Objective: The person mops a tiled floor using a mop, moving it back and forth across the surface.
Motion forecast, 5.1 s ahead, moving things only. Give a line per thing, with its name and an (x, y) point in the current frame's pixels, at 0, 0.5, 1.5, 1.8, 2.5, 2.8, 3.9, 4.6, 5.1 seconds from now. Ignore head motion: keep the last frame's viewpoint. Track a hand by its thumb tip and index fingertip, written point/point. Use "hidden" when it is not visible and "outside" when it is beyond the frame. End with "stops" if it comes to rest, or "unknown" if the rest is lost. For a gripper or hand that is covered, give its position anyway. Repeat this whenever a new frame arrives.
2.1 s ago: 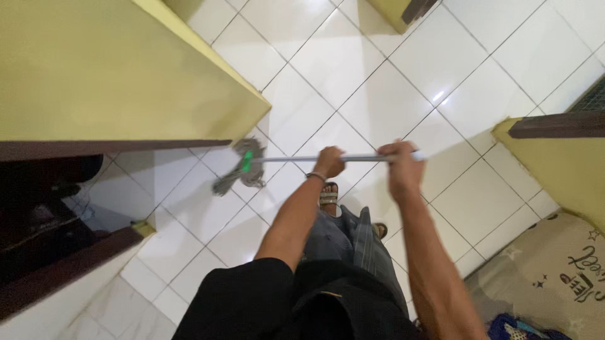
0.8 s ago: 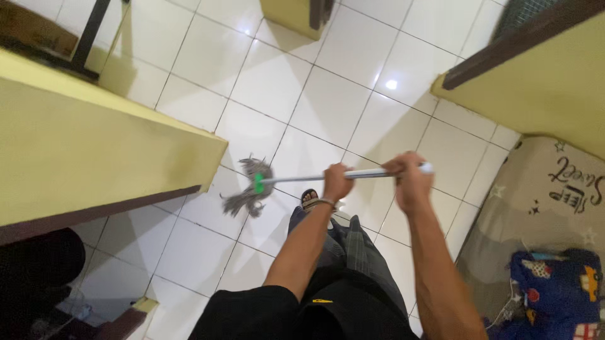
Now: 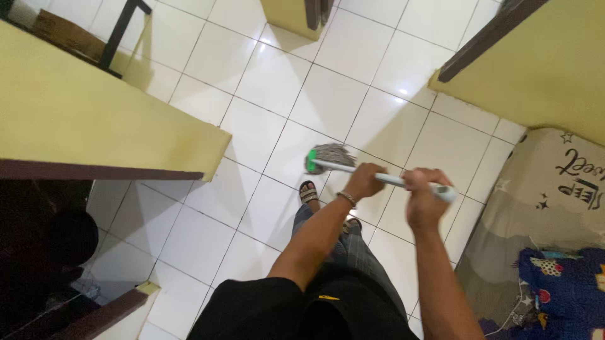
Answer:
string mop with green collar and long handle: (346, 168) (315, 185) (289, 189) (253, 186) (340, 215) (394, 230) (378, 237) (407, 238) (351, 204)
left hand: (385, 177)/(383, 179) (359, 191)/(355, 189) (339, 191)/(336, 195) (301, 192)/(298, 195) (386, 229)/(373, 233) (409, 256)/(412, 250) (413, 263)/(404, 259) (412, 270)/(413, 264) (367, 234)/(369, 232)
right hand: (415, 175)/(417, 185) (398, 190)/(393, 203) (319, 196)/(324, 213) (305, 190)/(304, 203) (408, 237)/(396, 252) (387, 249)/(388, 255) (475, 288)/(466, 293) (445, 278)/(440, 294) (417, 262)/(407, 267)

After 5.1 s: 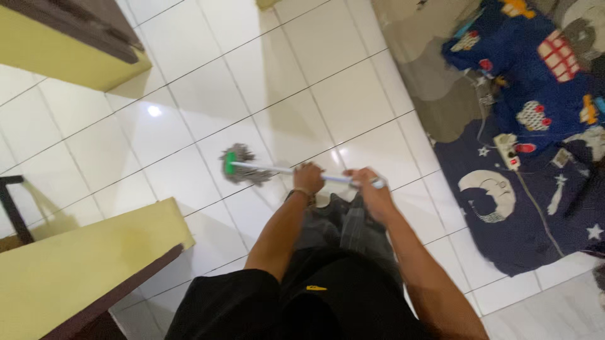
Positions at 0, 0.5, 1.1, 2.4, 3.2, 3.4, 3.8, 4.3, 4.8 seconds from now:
string mop with green collar and long handle: (282, 170) (405, 153) (491, 162) (373, 175) (211, 233) (229, 240) (266, 242) (243, 255) (226, 248)
left hand: (324, 176)/(326, 173) (446, 168)/(448, 160) (530, 192)/(527, 189) (414, 182)/(407, 185) (272, 227)/(264, 223) (278, 217)/(276, 224) (328, 227)/(326, 237) (293, 231)/(288, 242) (276, 227)/(271, 226)
right hand: (359, 170)/(355, 180) (540, 149)/(524, 166) outside (417, 214)/(420, 220) (276, 244)/(274, 236) (284, 239)/(281, 230) (341, 260)/(332, 248) (296, 262)/(299, 256) (291, 263)/(290, 253)

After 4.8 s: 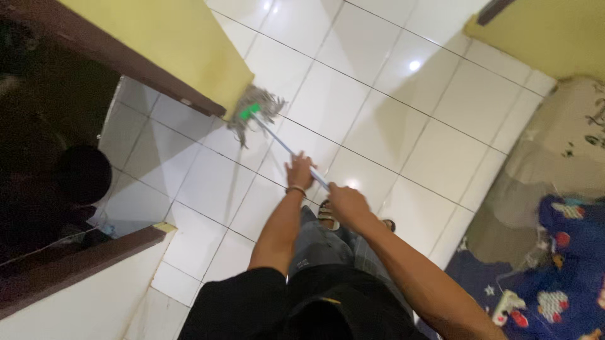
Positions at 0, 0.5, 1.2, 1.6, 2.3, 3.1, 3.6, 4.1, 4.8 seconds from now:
string mop with green collar and long handle: (280, 142) (348, 157) (358, 160) (384, 169) (394, 182) (415, 201) (355, 162) (328, 155) (389, 184)
left hand: (320, 168)/(315, 164) (391, 186)/(380, 186) (405, 192)/(392, 196) (422, 199)/(417, 198) (425, 206)/(410, 194) (436, 255)/(434, 248) (382, 182)/(366, 172) (347, 179)/(326, 171) (403, 236)/(402, 226)
right hand: (332, 198)/(335, 191) (408, 217)/(407, 209) (419, 218)/(420, 222) (450, 219)/(450, 225) (465, 264)/(467, 242) (492, 305)/(490, 283) (415, 231)/(410, 212) (369, 229)/(367, 210) (464, 277)/(454, 252)

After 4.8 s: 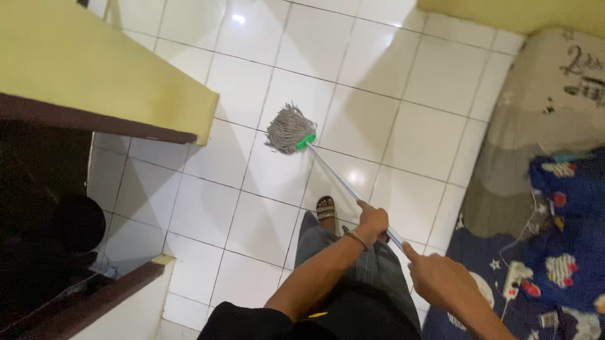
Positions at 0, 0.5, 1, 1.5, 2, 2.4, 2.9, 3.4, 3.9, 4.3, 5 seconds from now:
string mop with green collar and long handle: (340, 179) (327, 151) (398, 191) (433, 195) (560, 240) (446, 196) (289, 154) (294, 167) (367, 171) (363, 209) (540, 282)
left hand: (370, 228)/(368, 218) (347, 187)/(345, 179) (394, 225)/(394, 215) (436, 224)/(433, 204) (547, 269)/(535, 261) (452, 220)/(449, 217) (320, 168)/(318, 166) (327, 167)/(326, 169) (398, 184)/(391, 189) (390, 212)/(389, 215) (535, 309)/(531, 306)
right hand: (410, 265)/(401, 241) (381, 233)/(380, 211) (472, 268)/(462, 266) (513, 268)/(500, 268) outside (531, 276)/(528, 281) (344, 193)/(340, 201) (375, 171)/(372, 190) (465, 222)/(453, 236) (473, 240)/(467, 254) outside

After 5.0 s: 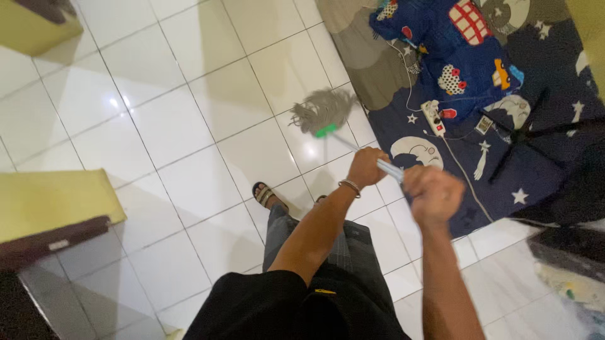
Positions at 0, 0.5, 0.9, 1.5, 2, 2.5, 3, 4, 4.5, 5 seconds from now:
string mop with green collar and long handle: (352, 146) (378, 122) (385, 163) (253, 177) (145, 203) (114, 232) (85, 253) (110, 279) (99, 219) (133, 235)
left hand: (388, 165)/(385, 164) (406, 150)/(405, 150) (423, 182)/(425, 177) (301, 158)/(297, 163) (206, 185)/(205, 195) (182, 200)/(182, 207) (140, 211)/(144, 219) (163, 228)/(162, 228) (160, 182)/(165, 184) (183, 192)/(187, 195)
right hand: (426, 177)/(422, 192) (455, 181)/(450, 193) (500, 200)/(495, 217) (313, 160)/(323, 168) (202, 224)/(212, 226) (158, 250)/(166, 255) (101, 267)/(118, 268) (107, 231)/(121, 241) (86, 216)/(118, 225) (113, 168)/(134, 184)

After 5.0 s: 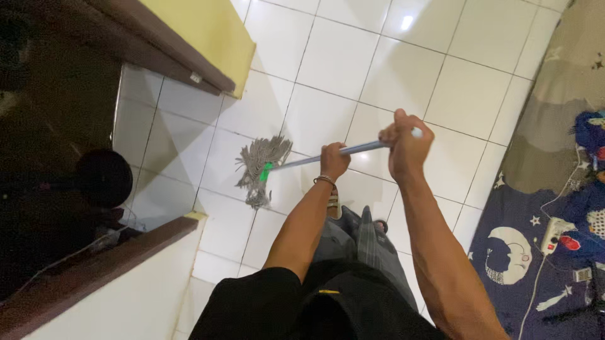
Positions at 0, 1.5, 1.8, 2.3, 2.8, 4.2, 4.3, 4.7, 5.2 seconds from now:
string mop with green collar and long handle: (310, 160) (448, 207) (442, 232) (582, 281) (454, 228) (451, 220) (476, 238) (540, 277) (463, 253)
left hand: (346, 151)/(344, 154) (468, 204)/(455, 208) (464, 236)/(461, 234) (577, 295)/(562, 291) (463, 244)/(461, 237) (445, 253)/(449, 245) (471, 271)/(473, 262) (522, 305)/(519, 301) (448, 280)/(454, 275)
right hand: (404, 114)/(400, 136) (587, 260)/(580, 277) outside outside (594, 293)/(592, 306) (587, 322)/(579, 329) outside outside outside

